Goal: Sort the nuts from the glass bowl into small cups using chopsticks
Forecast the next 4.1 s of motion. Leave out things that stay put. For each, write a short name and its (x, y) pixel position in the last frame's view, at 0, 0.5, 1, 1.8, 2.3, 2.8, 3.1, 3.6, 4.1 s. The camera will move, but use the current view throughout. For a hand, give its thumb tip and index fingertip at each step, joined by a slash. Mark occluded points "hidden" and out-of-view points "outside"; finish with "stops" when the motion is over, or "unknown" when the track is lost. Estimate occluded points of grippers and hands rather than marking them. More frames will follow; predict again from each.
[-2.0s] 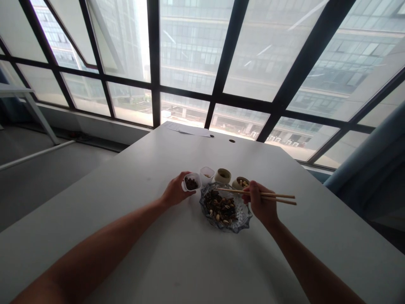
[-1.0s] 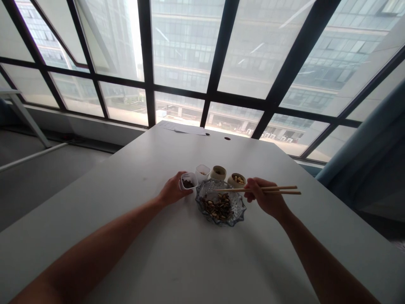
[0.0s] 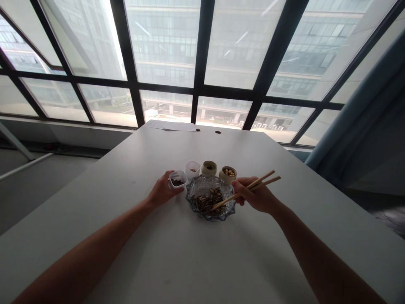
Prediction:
right hand: (231, 183)/(238, 198) (234, 176)/(239, 190) (230, 181)/(235, 192) (229, 178)/(233, 191) (234, 176)/(237, 190) (233, 178)/(239, 191) (237, 175)/(243, 190) (231, 181)/(239, 193) (234, 178)/(237, 191)

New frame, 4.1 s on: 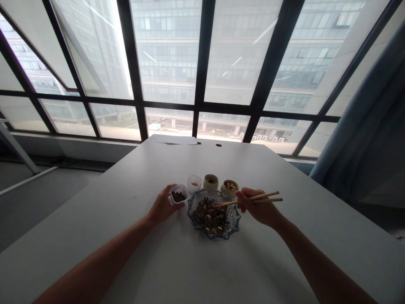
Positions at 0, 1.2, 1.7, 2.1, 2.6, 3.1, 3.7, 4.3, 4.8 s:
pair of wooden chopsticks: (249, 200) (248, 192) (251, 191) (236, 189) (240, 204) (242, 202) (244, 204) (261, 197) (255, 200)
left hand: (183, 203)/(179, 186) (199, 182)/(191, 168) (198, 186)/(200, 169) (200, 187)/(200, 169) (199, 186)/(194, 173) (181, 194)/(170, 178) (180, 195)/(170, 181) (182, 197)/(172, 185) (181, 197)/(173, 185)
right hand: (235, 193)/(240, 206) (251, 181)/(245, 191) (256, 179)/(246, 189) (228, 180)/(226, 190) (229, 197)/(233, 210) (230, 195)/(234, 206) (233, 193)/(235, 207) (245, 187)/(249, 202) (241, 191)/(247, 204)

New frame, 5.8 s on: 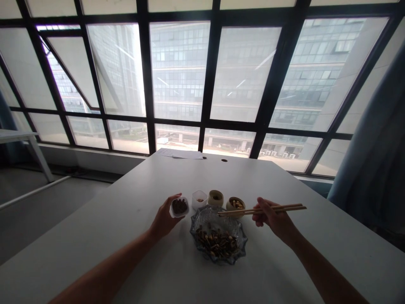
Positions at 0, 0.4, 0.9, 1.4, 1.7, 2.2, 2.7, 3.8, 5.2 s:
pair of wooden chopsticks: (262, 210) (249, 211) (244, 211) (241, 217) (249, 212) (245, 215) (252, 204) (246, 211) (284, 194)
left hand: (183, 214)/(180, 197) (185, 215)/(181, 198) (185, 216)/(181, 199) (186, 216)/(180, 198) (187, 216)/(180, 199) (186, 215)/(180, 198) (187, 206)/(177, 188) (197, 203)/(201, 186) (240, 217)/(241, 192)
right hand: (257, 198)/(254, 208) (244, 198)/(240, 209) (234, 196)/(233, 213) (229, 204)/(233, 221) (237, 198)/(239, 213) (229, 207)/(234, 221) (248, 189)/(246, 203) (233, 203)/(235, 215) (275, 178)/(273, 195)

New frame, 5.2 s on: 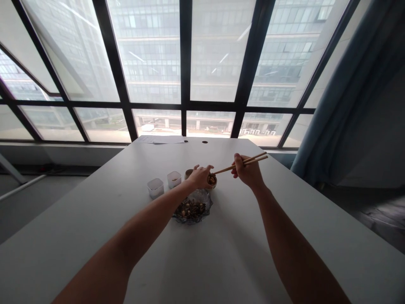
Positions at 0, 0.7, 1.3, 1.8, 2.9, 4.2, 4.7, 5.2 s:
pair of wooden chopsticks: (240, 165) (232, 170) (210, 181) (214, 182) (211, 183) (221, 173) (229, 169) (222, 173)
left hand: (212, 189)/(213, 168) (196, 176)/(195, 165) (162, 184)/(154, 175) (165, 190)/(156, 177) (165, 192)/(159, 179) (189, 178)/(181, 163) (195, 181)/(194, 165) (193, 181)/(194, 165)
right hand: (232, 152)/(233, 166) (222, 158)/(224, 174) (201, 174)/(205, 185) (202, 178)/(207, 186) (201, 177)/(206, 185) (216, 163)/(216, 173) (224, 160)/(223, 168) (215, 165)/(215, 174)

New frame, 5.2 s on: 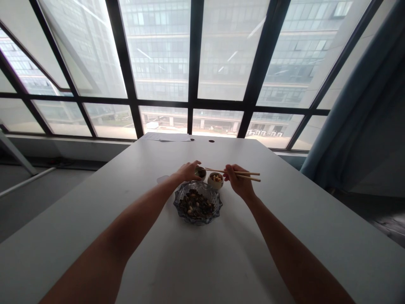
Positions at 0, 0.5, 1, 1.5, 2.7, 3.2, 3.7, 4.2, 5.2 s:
pair of wooden chopsticks: (233, 173) (229, 182) (226, 183) (226, 184) (225, 182) (234, 173) (237, 169) (241, 167) (232, 172)
left hand: (200, 180)/(202, 164) (195, 173)/(193, 165) (166, 186)/(160, 175) (169, 189)/(161, 176) (168, 190)/(162, 176) (166, 188)/(160, 174) (190, 179)/(186, 163) (202, 180)/(199, 164) (200, 177)/(196, 163)
right hand: (226, 165)/(225, 174) (217, 175)/(224, 186) (213, 178)/(221, 189) (213, 178)/(221, 188) (215, 173)/(221, 184) (229, 160)/(228, 172) (232, 158)/(230, 170) (239, 155)/(234, 167) (225, 162)/(225, 175)

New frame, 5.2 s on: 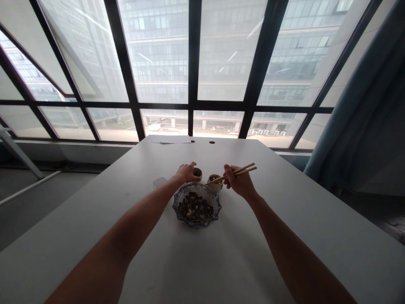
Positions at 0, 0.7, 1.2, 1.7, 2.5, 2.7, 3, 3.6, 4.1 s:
pair of wooden chopsticks: (231, 175) (225, 180) stops
scalloped glass bowl of nuts: (197, 205) (197, 205) (197, 205) (197, 209) (187, 221) (188, 220) stops
left hand: (200, 179)/(196, 165) (201, 181)/(199, 170) (195, 187)/(196, 185) (183, 200)/(191, 187) (172, 213)/(177, 209) (173, 213)/(177, 209) (173, 212)/(178, 209) (173, 211)/(179, 210) (175, 239)/(181, 209)
right hand: (224, 164)/(224, 177) (214, 172)/(220, 183) (214, 173)/(217, 183) (212, 175)/(216, 184) (211, 174)/(217, 185) (212, 174)/(218, 185) (216, 172)/(220, 183) stops

